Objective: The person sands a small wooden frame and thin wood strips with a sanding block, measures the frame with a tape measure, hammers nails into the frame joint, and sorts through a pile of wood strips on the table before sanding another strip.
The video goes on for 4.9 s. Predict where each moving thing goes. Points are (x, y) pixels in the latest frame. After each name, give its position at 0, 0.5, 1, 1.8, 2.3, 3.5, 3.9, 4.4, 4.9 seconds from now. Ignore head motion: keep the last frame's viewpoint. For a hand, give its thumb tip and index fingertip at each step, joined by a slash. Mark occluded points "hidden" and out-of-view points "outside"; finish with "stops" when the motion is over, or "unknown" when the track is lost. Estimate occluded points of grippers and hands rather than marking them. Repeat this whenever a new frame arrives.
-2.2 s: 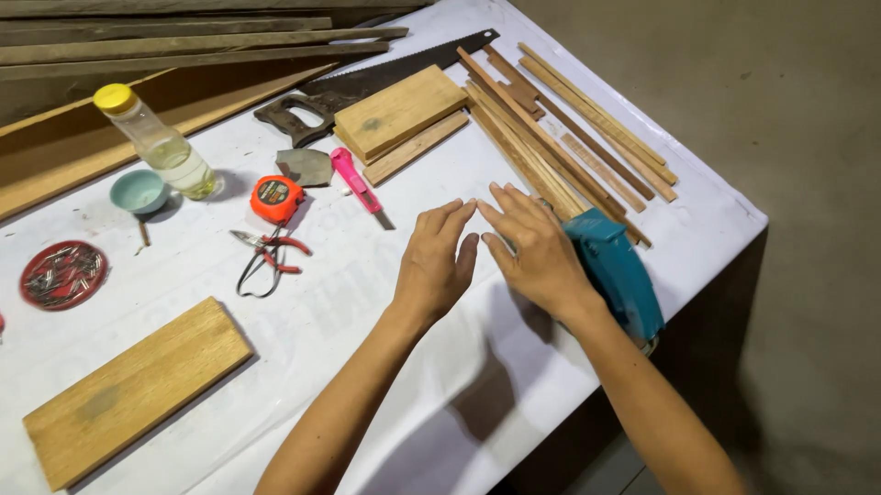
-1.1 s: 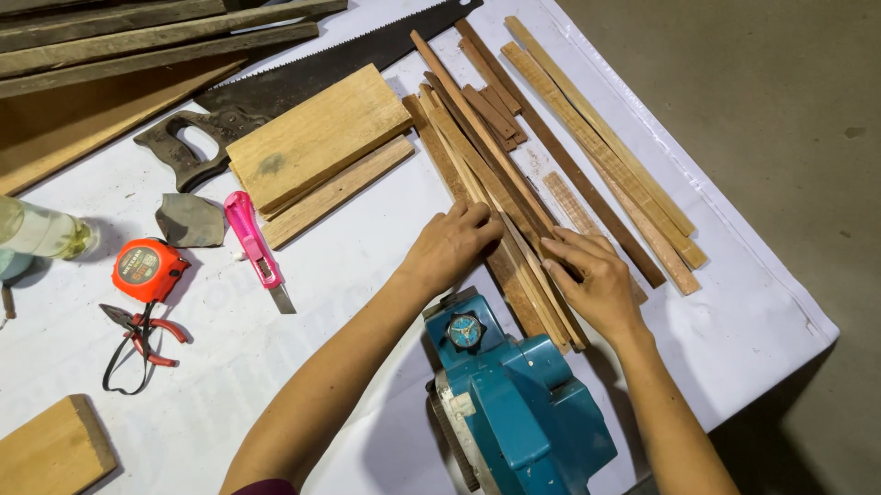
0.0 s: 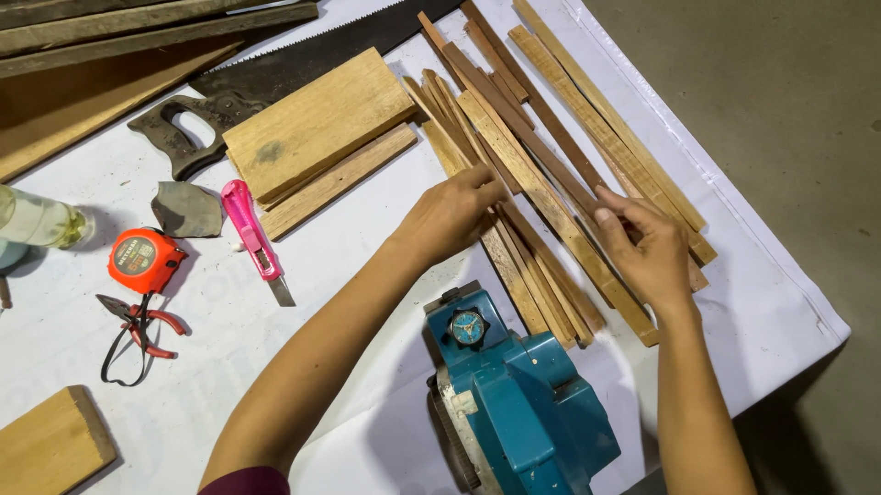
short thin wood strip: (580, 214) (580, 214) (580, 214) (580, 214) (580, 214) (584, 243) (587, 241) (555, 220) (398, 287)
bundle of long wood strips: (507, 217) (515, 199) (534, 185) (501, 221) (506, 210) stops
left hand: (500, 213)/(504, 203) (470, 235)/(487, 220) (475, 238)/(474, 228) (489, 209)/(489, 197) (496, 209)/(495, 191) (550, 222)/(565, 211) (552, 215)/(570, 195) (523, 228)/(528, 210) (359, 318)/(360, 293)
right hand: (604, 212)/(601, 190) (548, 262)/(555, 222) (585, 257)/(585, 220) (577, 263)/(578, 225) (542, 287)/(545, 253) (590, 268)/(604, 250) (617, 246)/(613, 231) (592, 241)/(581, 218) (426, 308)/(401, 283)

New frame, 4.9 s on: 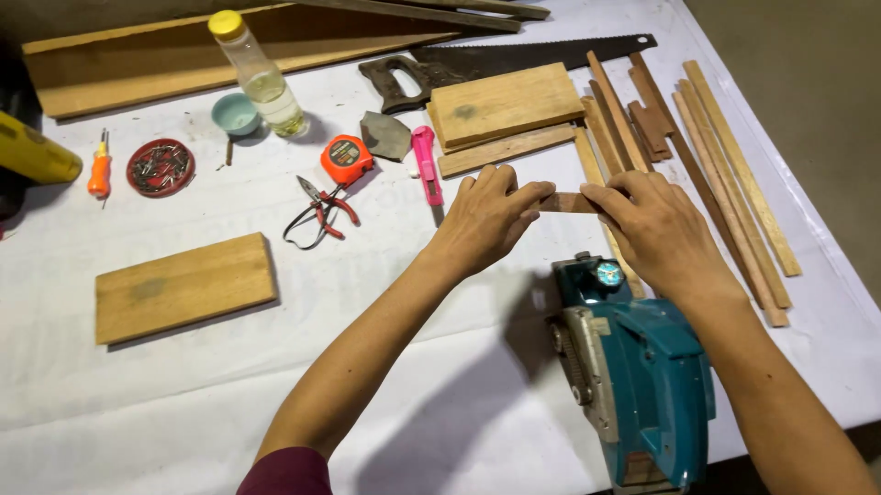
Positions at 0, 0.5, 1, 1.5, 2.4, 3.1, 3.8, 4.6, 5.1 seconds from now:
short thin wood strip: (569, 202) (300, 336) (123, 428) outside outside outside outside outside outside
left hand: (535, 215)/(548, 191) (339, 314)/(342, 292) (175, 400)/(173, 384) outside outside outside outside outside outside
right hand: (602, 214)/(591, 186) (394, 307)/(372, 287) (231, 380)/(195, 371) (39, 447)/outside outside outside outside outside outside

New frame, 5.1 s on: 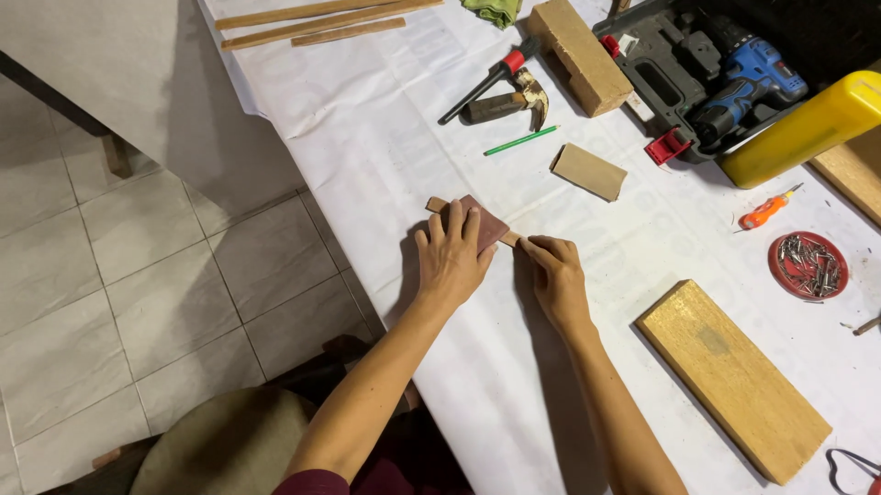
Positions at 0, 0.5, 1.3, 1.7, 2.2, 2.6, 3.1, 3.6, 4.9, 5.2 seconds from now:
maroon sandpaper block: (474, 227) (477, 222) (479, 220) (480, 213) (439, 207) (514, 238) (452, 206) (446, 206) (500, 215) (486, 212)
left hand: (491, 251)/(476, 211) (493, 236)/(489, 220) (487, 240)/(489, 216) (500, 231)/(495, 216) (452, 221)/(450, 210) (523, 256)/(520, 240) (470, 219)/(464, 213) (453, 226)/(453, 211) (512, 238)/(516, 216) (492, 234)/(498, 213)

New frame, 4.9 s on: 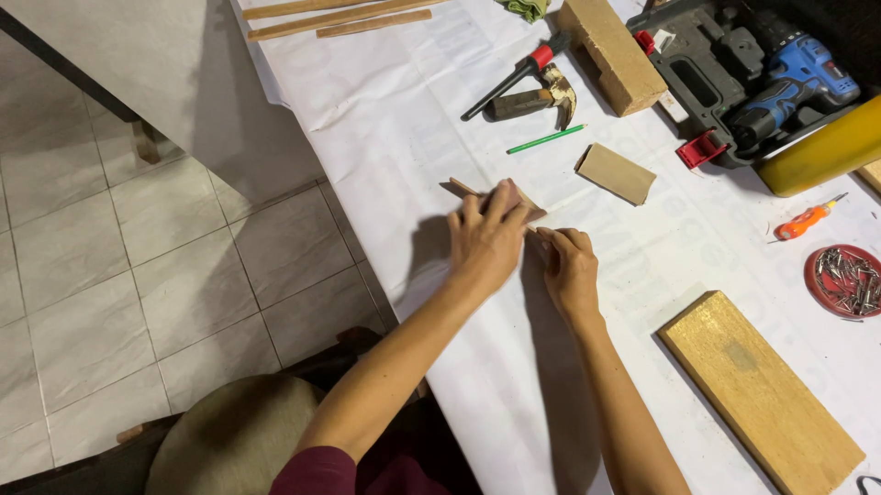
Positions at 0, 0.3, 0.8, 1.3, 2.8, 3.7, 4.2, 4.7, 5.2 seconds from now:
maroon sandpaper block: (511, 206) (496, 203) (523, 216) (458, 181) (500, 214) (475, 209) (524, 216) (436, 194) (496, 212)
left hand: (520, 230)/(525, 208) (501, 225)/(508, 203) (530, 235)/(533, 218) (470, 203)/(474, 185) (509, 233)/(509, 218) (477, 230)/(482, 208) (527, 237)/(528, 224) (447, 211)/(446, 204) (496, 237)/(502, 210)

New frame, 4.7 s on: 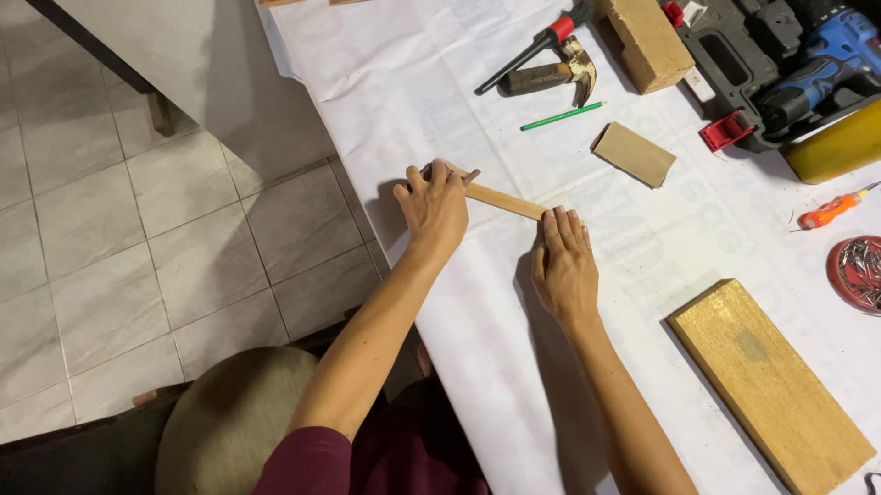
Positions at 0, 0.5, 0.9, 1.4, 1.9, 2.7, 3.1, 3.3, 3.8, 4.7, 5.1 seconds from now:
short thin wood strip: (507, 202) (508, 200) (510, 203) (510, 201) (511, 199) (514, 218) (508, 213) (511, 213) (508, 210) (510, 224) (504, 221)
maroon sandpaper block: (445, 177) (506, 197) (474, 182) (476, 188) (519, 202) (511, 202) (449, 185) (481, 188) (458, 185) (500, 224) (488, 218)
left hand: (456, 195)/(455, 188) (505, 223)/(512, 195) (482, 200)/(486, 193) (479, 209)/(483, 191) (521, 224)/(522, 211) (524, 223)/(523, 209) (463, 201)/(461, 192) (493, 204)/(490, 194) (471, 204)/(468, 187) (470, 206)/(487, 195) (452, 201)/(458, 197)
right hand: (545, 243)/(552, 211) (544, 243)/(552, 210) (546, 243)/(553, 212) (545, 243)/(552, 209) (546, 243)/(554, 209) (552, 235)/(545, 216) (557, 237)/(544, 214) (557, 238)/(545, 215) (557, 235)/(545, 213) (489, 252)/(500, 209) (476, 240)/(489, 202)

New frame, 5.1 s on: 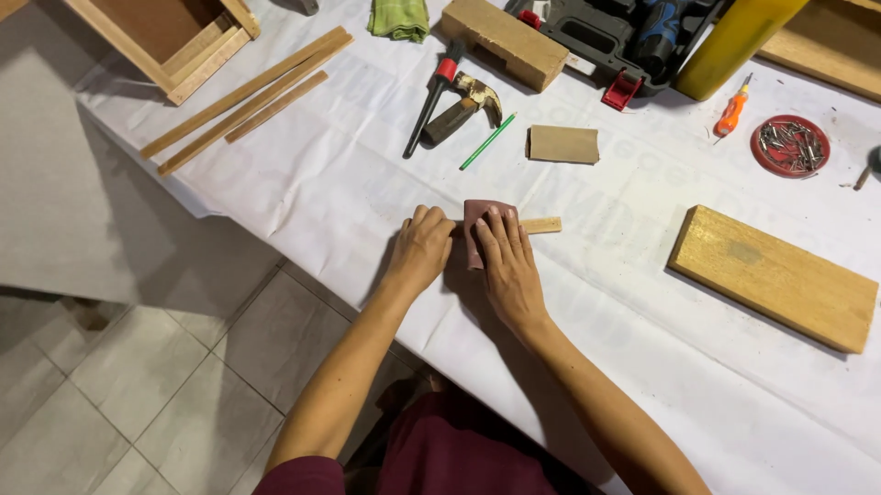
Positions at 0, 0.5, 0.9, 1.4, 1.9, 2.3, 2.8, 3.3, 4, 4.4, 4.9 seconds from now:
short thin wood strip: (501, 227) (523, 225) (522, 224) (525, 220) (521, 221) (526, 219) (521, 221) (522, 221) (520, 218) (520, 225) (523, 227)
maroon sandpaper block: (490, 232) (504, 234) (518, 237) (503, 229) (577, 250) (504, 234) (543, 244) (564, 247) (553, 243) (552, 247) (521, 240)
left hand: (448, 236)/(450, 230) (473, 222)/(483, 209) (478, 214)/(482, 210) (472, 213)/(479, 210) (466, 214)/(480, 201) (469, 210)/(482, 200) (468, 211)/(480, 200) (470, 211)/(479, 201) (469, 208)/(480, 198) (471, 211)/(475, 211) (468, 207)/(469, 211)
right hand: (490, 256)/(484, 219) (487, 250)/(497, 211) (506, 254)/(512, 216) (493, 246)/(499, 204) (562, 267)/(573, 228) (490, 247)/(501, 212) (532, 260)/(539, 217) (553, 264)/(561, 224) (540, 258)/(548, 219) (541, 269)/(550, 223) (512, 255)/(517, 215)

